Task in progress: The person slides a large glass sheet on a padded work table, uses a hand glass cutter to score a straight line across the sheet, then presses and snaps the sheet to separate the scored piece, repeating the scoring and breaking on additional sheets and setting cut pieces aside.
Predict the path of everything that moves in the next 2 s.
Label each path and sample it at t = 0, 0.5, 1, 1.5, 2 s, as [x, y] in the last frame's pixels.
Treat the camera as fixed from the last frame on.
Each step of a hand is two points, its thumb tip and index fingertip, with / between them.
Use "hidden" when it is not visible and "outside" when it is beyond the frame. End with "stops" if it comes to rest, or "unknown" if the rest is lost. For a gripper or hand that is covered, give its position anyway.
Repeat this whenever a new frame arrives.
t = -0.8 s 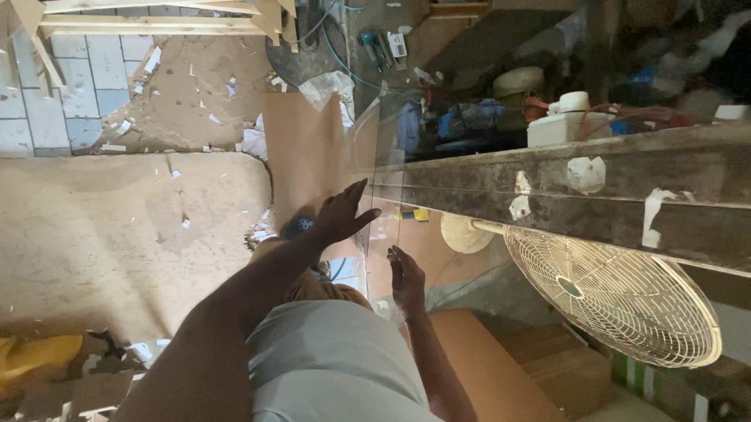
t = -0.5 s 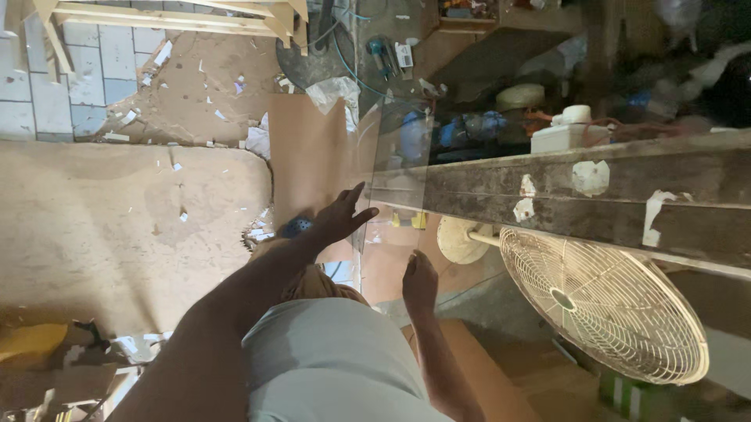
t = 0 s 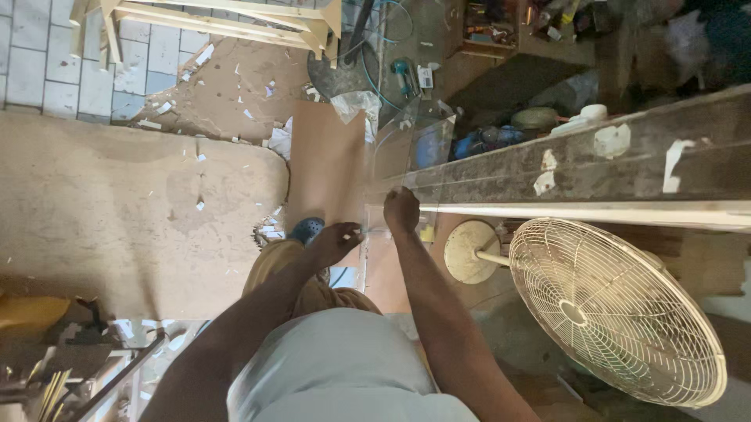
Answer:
clear glass sheet: [407, 170] [393, 210] [257, 401] outside outside
left hand: [364, 236]/[360, 226] [200, 417]/[194, 407] outside outside outside
right hand: [389, 187]/[394, 188] [368, 252]/[370, 249] outside outside outside

